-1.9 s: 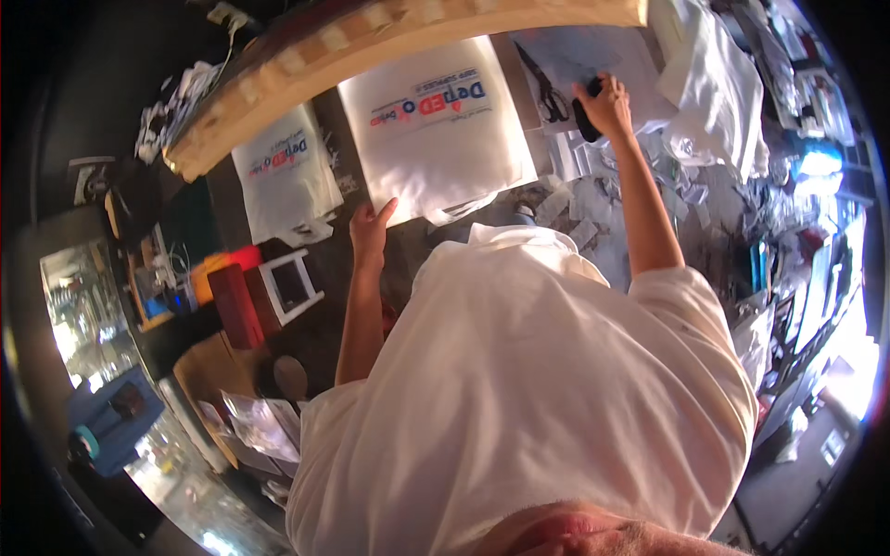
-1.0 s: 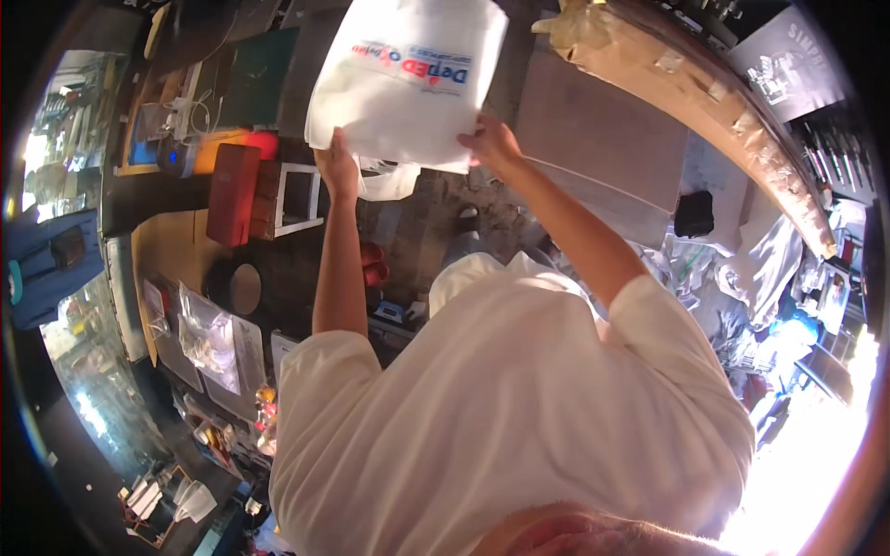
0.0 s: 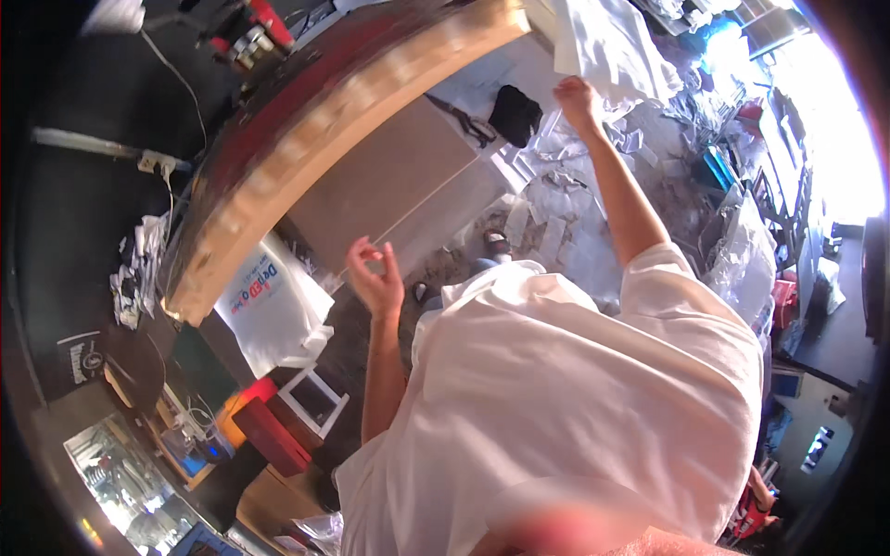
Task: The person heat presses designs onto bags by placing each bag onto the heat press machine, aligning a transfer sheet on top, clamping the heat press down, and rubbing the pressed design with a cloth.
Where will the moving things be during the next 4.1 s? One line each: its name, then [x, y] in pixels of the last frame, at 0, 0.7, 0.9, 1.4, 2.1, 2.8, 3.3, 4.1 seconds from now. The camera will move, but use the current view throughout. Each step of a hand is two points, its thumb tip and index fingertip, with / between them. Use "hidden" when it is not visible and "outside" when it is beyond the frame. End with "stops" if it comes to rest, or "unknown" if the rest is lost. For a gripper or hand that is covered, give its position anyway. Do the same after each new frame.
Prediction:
white tote bag: [605, 42] [597, 33] [608, 34] [584, 136] [389, 209] [380, 200] [385, 202] [395, 207]
left hand: [383, 245]/[365, 240] [490, 216]/[486, 201] [492, 205]/[489, 195] [474, 145]/[502, 151] [359, 258]/[355, 261] [351, 262]/[337, 268] [347, 266]/[334, 272] [448, 259]/[397, 222]
right hand: [552, 89]/[558, 82] [561, 77]/[563, 62] [580, 63]/[575, 61] [528, 235]/[519, 232] [466, 188]/[470, 180] [457, 180]/[463, 169] [454, 182]/[463, 173] [444, 79]/[446, 81]

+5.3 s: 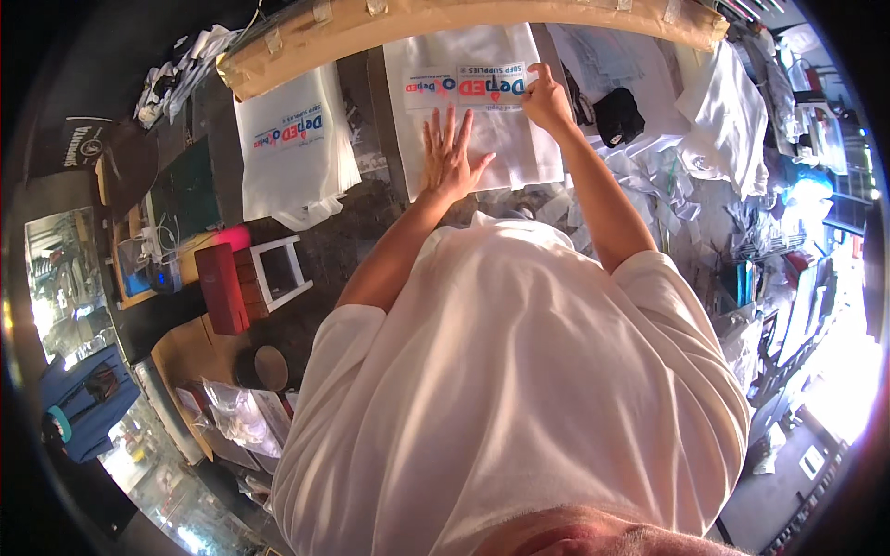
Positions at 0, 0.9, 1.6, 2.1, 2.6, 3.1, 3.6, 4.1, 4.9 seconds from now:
red heat press platen with handle: [459, 11] [459, 11] [459, 11] [459, 11] [459, 11] [481, 10] outside [501, 51] [491, 67]
right hand: [525, 94]/[531, 70] [527, 92]/[533, 69] [505, 137]/[520, 102] [500, 140]/[524, 105] unknown

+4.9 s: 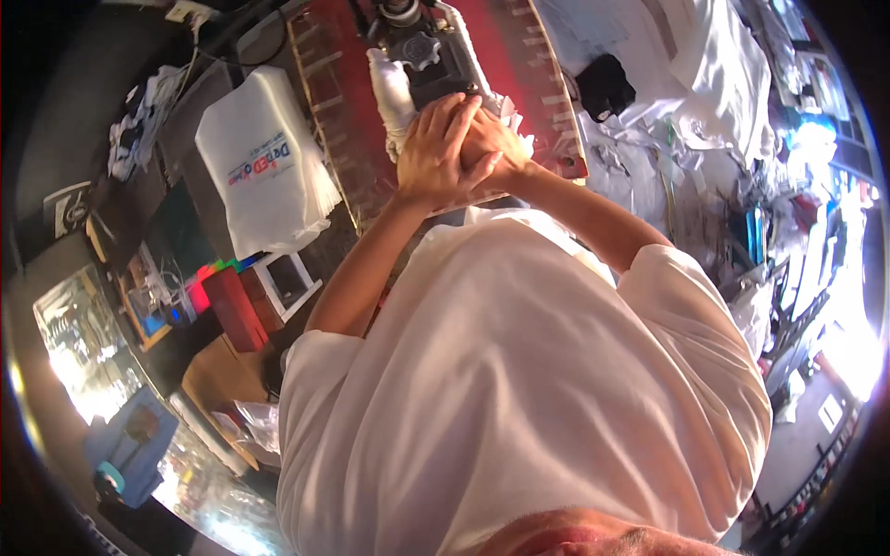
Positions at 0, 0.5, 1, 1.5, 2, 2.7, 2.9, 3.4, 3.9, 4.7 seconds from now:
red heat press platen with handle: [438, 90] [419, 94] [426, 93] [420, 92] [408, 99] [422, 82] [427, 84] [423, 84] [423, 92] [448, 81]
left hand: [496, 153]/[476, 98] [496, 152]/[470, 105] [503, 161]/[475, 122] [506, 160]/[479, 132] [520, 157]/[494, 129] [490, 165]/[462, 126] [493, 173]/[468, 132] [499, 164]/[478, 125] [431, 65]/[377, 54] [429, 33]/[396, 51]
right hand: [451, 162]/[442, 135] [452, 153]/[442, 133] [463, 167]/[461, 149] [463, 169]/[457, 150] unknown

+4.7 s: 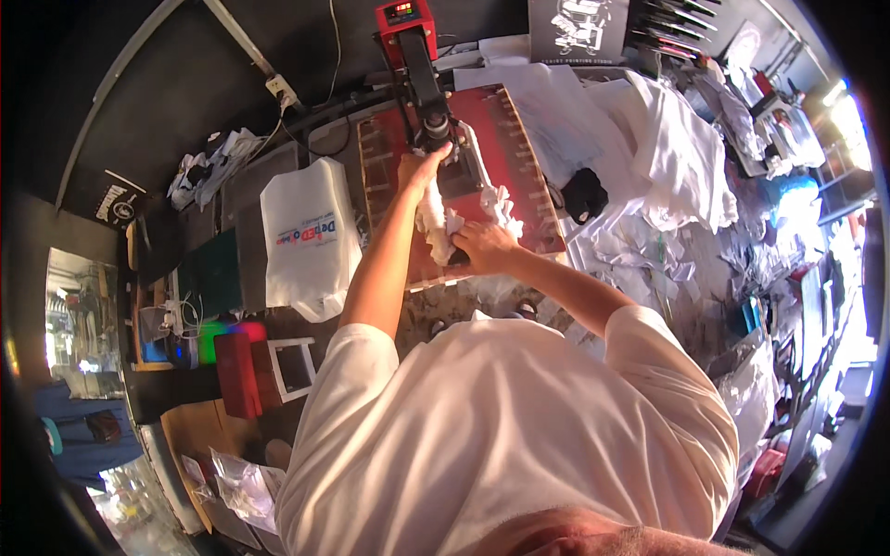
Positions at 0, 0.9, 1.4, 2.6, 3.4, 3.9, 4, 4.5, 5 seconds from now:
black cloth: [584, 195] [576, 189] [586, 194] [488, 198] [470, 199] [429, 217] [423, 201] [406, 194] [411, 190]
red heat press platen with handle: [459, 178] [397, 123] stops
left hand: [448, 146]/[424, 162] [427, 306]/[437, 301] [493, 329]/[489, 325] [486, 269]/[468, 240] [482, 302]/[469, 266] [482, 305]/[471, 271] [483, 306]/[473, 273] stops
right hand: [451, 274]/[460, 245] [577, 187]/[587, 160] [596, 200]/[599, 195] [486, 202]/[495, 178] [467, 208]/[473, 192] [430, 227]/[422, 214] [423, 211]/[415, 198] [408, 200]/[401, 189] [411, 196]/[405, 184]

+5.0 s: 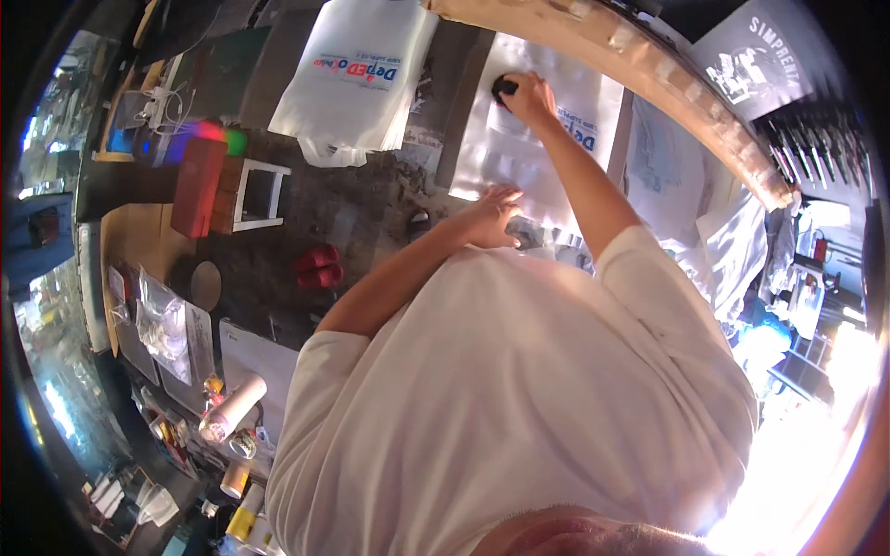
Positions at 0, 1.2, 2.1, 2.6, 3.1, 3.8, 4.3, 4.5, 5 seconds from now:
logo transfer sheet: [545, 115] [545, 115] [545, 115] [545, 115] [545, 115] [558, 121] [608, 141] [628, 205] hidden
black cloth: [505, 90] [590, 157] [491, 116] [501, 97] [511, 111] [536, 105] [635, 184] [629, 261] [628, 253]
left hand: [514, 246]/[519, 209] [510, 253]/[514, 216] [514, 225]/[512, 198] [478, 140]/[472, 120] [474, 139]/[481, 114] [477, 141]/[477, 122] [483, 149]/[472, 127] [490, 150]/[479, 124] [571, 163]/[571, 115]
right hand: [500, 96]/[502, 80] [574, 150]/[582, 142] [489, 131]/[485, 113] [496, 103]/[496, 89] [493, 138]/[502, 106] [514, 121]/[525, 101] [637, 162]/[643, 162] [644, 248]/[634, 245] [616, 250]/[622, 242]

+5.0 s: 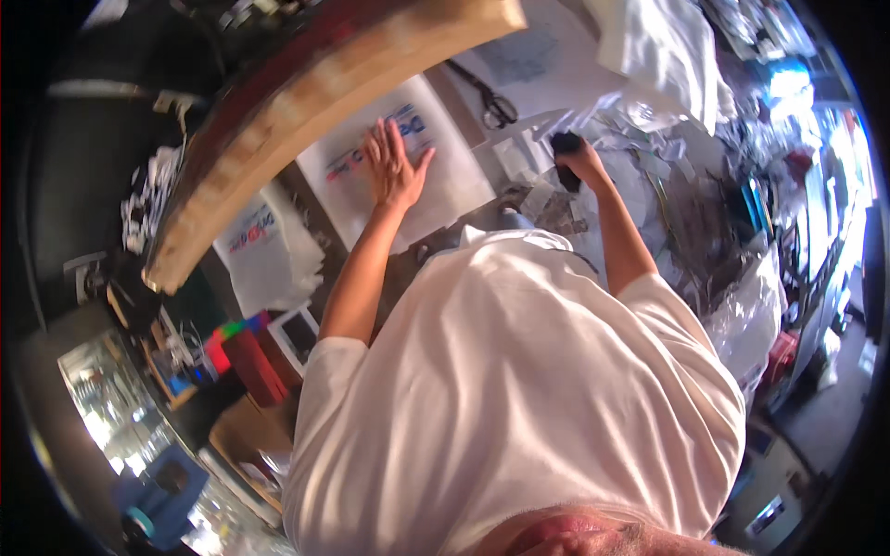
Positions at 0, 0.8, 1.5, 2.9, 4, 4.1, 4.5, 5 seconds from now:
white tote bag: [663, 53] [663, 53] [651, 33] [516, 218] [384, 160] [383, 160] [384, 161] [391, 165]
black cloth: [566, 157] [546, 88] stops
left hand: [431, 148]/[388, 117] [477, 206]/[474, 189] [461, 235]/[459, 225] [491, 207]/[499, 183] [336, 188]/[327, 190] [335, 190]/[326, 192] [354, 198]/[332, 191] [425, 231]/[399, 181]
right hand: [559, 159]/[560, 145] [620, 69]/[631, 60] [601, 64]/[619, 47] [584, 204]/[564, 197] [451, 127]/[466, 118] [449, 128]/[465, 118] [452, 128]/[468, 117] [496, 75]/[497, 74]

